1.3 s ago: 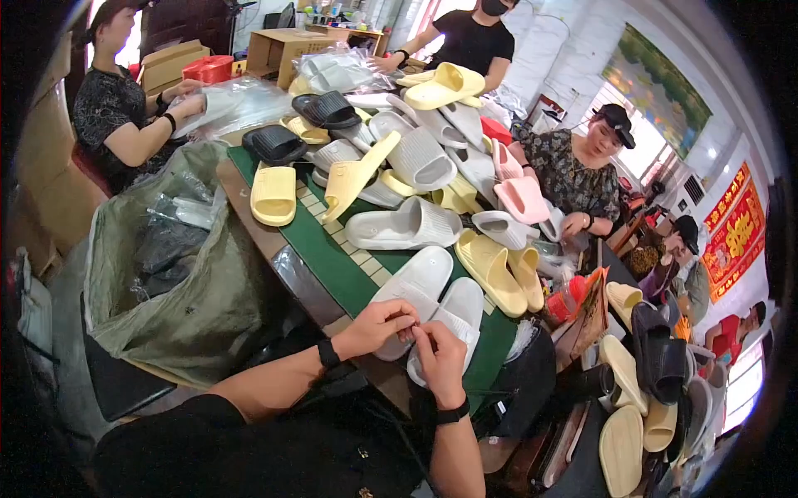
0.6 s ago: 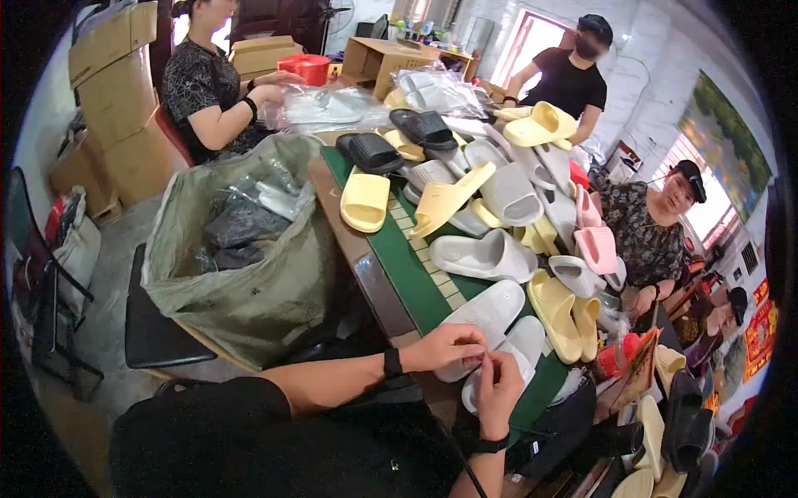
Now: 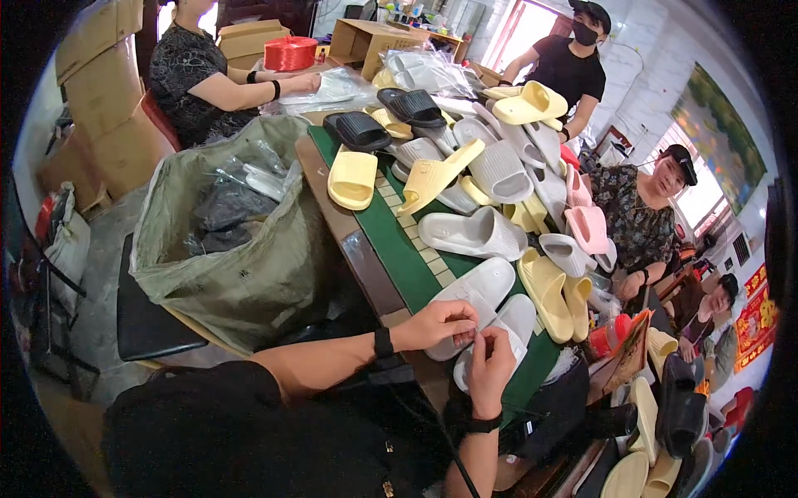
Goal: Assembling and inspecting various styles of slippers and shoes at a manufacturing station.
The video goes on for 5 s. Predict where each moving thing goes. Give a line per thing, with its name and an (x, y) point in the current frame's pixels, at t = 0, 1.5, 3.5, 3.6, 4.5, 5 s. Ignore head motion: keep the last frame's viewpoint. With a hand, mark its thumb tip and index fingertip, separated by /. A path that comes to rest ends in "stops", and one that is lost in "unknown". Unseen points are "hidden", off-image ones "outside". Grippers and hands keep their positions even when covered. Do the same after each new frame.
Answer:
light grey slipper: (473, 301) (473, 301) (473, 301) (473, 301) (461, 191) (351, 125)
light grey slipper: (506, 332) (506, 332) (506, 332) (506, 332) (488, 260) (407, 154)
left hand: (472, 326)/(475, 327) (474, 329)/(474, 331) (471, 301)/(469, 306) (484, 300)/(483, 304) (473, 262)/(475, 234) (406, 142)/(408, 127)
right hand: (478, 336)/(483, 335) (479, 336)/(483, 335) (482, 347)/(488, 331) (469, 350)/(466, 334) unknown

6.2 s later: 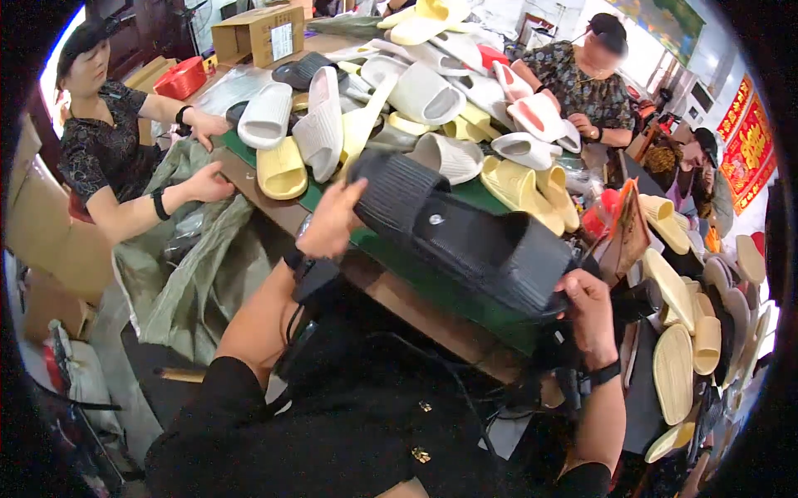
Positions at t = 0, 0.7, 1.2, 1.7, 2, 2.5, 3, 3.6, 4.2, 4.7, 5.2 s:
black slipper with white sticker: (501, 253) (488, 283) (488, 283) (490, 282) (491, 277) (491, 279) (493, 234) (476, 218) (450, 214) (442, 216) (448, 242)
black slipper: (399, 197) (440, 245) (431, 250) (435, 272) (435, 272) (435, 272) (458, 280) (460, 269) (460, 269) (460, 269) (482, 287)
thin plastic tie: hidden hidden hidden hidden hidden (638, 298) (625, 307) hidden hidden (588, 198) (539, 251)
left hand: (370, 198)/(375, 177) (469, 191)/(464, 170) (471, 223)/(478, 189) (485, 256)/(513, 223) (485, 250)/(525, 209) (489, 238)/(488, 230) (435, 215)/(436, 198) (457, 230)/(447, 214) (428, 210)/(428, 177) (414, 227)/(412, 190) (402, 248)/(424, 218)
right hand: (568, 277)/(559, 291) (568, 211)/(561, 220) (641, 231)/(623, 245) (527, 247)/(519, 269) (621, 276)/(604, 292) (632, 342)/(611, 355) (656, 340)/(649, 339) (700, 246)/(691, 239) (593, 196)/(585, 200) (592, 194)/(583, 196) (560, 213)/(556, 218)

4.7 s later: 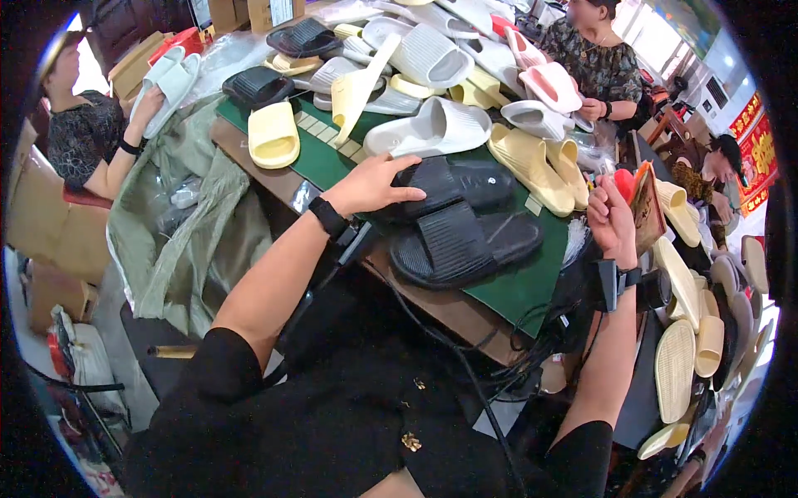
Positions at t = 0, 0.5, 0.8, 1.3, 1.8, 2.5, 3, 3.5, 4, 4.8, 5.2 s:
black slipper with white sticker: (449, 187) (454, 214) (452, 223) (458, 216) stops
black slipper: (465, 245) (487, 265) (492, 269) (501, 276) stops
thin plastic tie: (603, 181) (549, 230) (535, 215) (488, 237) (480, 246) (473, 258) (475, 263) (459, 256) (465, 234) (443, 250) (440, 254)
left hand: (419, 197)/(418, 158) (405, 219)/(430, 188) (406, 232)/(425, 200) (396, 244)/(404, 233) (420, 267)/(432, 259) (433, 284)/(447, 277) (446, 302)/(456, 293) (453, 258)/(458, 253) (435, 228)/(439, 223) (429, 246)/(431, 240) (432, 252)/(431, 247)
right hand: (608, 176)/(599, 178) (573, 192)/(569, 198) (546, 192)/(543, 200) (505, 214)/(508, 222) (501, 217)/(508, 227) (500, 224)/(503, 227) (501, 220)/(504, 223) (469, 280)/(467, 254) (485, 234)/(479, 238) (453, 257)/(455, 256) (447, 259)/(449, 258)

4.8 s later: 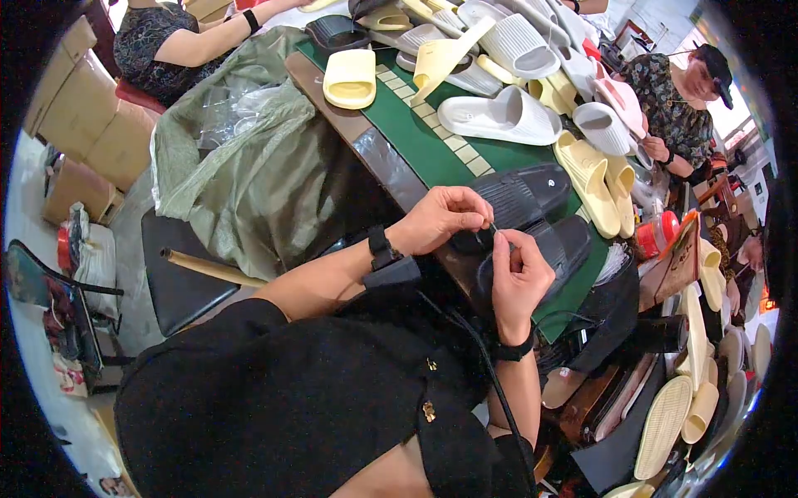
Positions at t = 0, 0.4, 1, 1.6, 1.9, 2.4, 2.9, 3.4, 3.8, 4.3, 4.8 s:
black slipper with white sticker: (514, 199) (514, 199) (514, 199) (514, 199) (514, 199) (514, 199) (514, 199) (514, 199) (514, 199) (517, 207) (528, 177)
black slipper: (549, 255) (549, 255) (549, 255) (549, 255) (549, 255) (549, 255) (549, 255) (549, 255) (549, 255) (549, 255) (529, 250)
thin plastic tie: (494, 227) (490, 230) (489, 231) (490, 232) (488, 231) (489, 232) (489, 234) (505, 251) (508, 256) hidden hidden
left hand: (481, 219)/(484, 214) (482, 227)/(482, 222) (484, 228)/(482, 223) (481, 232)/(481, 226) (481, 231)/(480, 226) (481, 232)/(482, 224) (482, 234)/(482, 231) (486, 229)/(486, 225) (479, 221)/(481, 213) (540, 206)/(552, 183) (527, 253)/(531, 221)
right hand: (502, 236)/(504, 236) (495, 236)/(498, 236) (494, 237)/(497, 239) (495, 240)/(498, 242) (493, 240)/(497, 241) (492, 240)/(495, 241) (490, 240)/(494, 241) (518, 245)/(534, 226) (584, 306)/(592, 297) (577, 335)/(584, 329) (574, 343)/(578, 336)

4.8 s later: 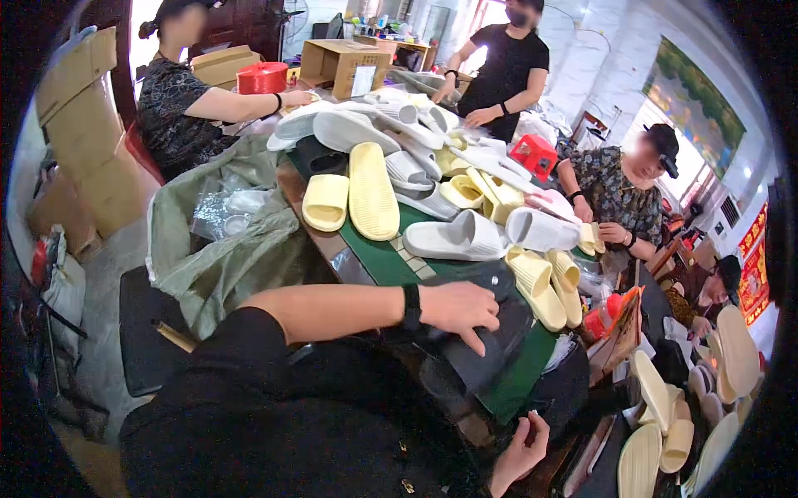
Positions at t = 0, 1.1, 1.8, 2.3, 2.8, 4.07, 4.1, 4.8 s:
black slipper with white sticker: (480, 289) (399, 180) stops
black slipper: (478, 350) (456, 163) stops
pale yellow slipper: (737, 349) (737, 349) (733, 377) (669, 317) (513, 251) (442, 322) (444, 322) (451, 307)
pale yellow slipper: hidden hidden hidden (767, 225) (495, 343) (487, 343) (487, 343) (494, 338)
left hand: (477, 353)/(481, 326) (427, 353)/(445, 339) (428, 346)/(437, 338) (439, 343)/(450, 333) (411, 274)/(424, 263) (459, 292)/(462, 272) (463, 292)/(463, 271) (482, 350)/(496, 314)

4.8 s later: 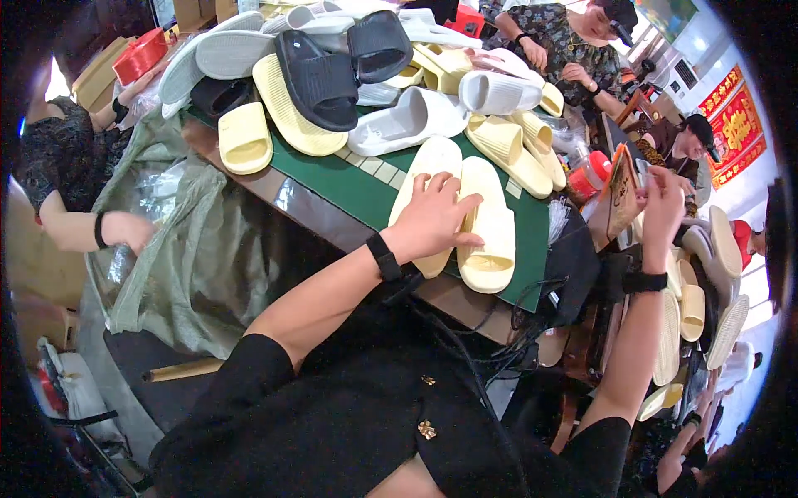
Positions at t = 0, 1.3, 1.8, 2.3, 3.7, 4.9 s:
thin plastic tie: (627, 189) (557, 232) (628, 260) (591, 211) (547, 170) (495, 201)
left hand: (477, 242)/(479, 198) (537, 189)/(542, 207) (501, 172)/(506, 180) (400, 160)/(409, 165) (389, 183)/(391, 187) (382, 194)/(384, 189)
right hand: (652, 178)/(652, 167) (573, 252)/(567, 252) (660, 232)/(654, 232) (610, 159)/(605, 160) (561, 137)/(557, 140) (507, 174)/(508, 179)

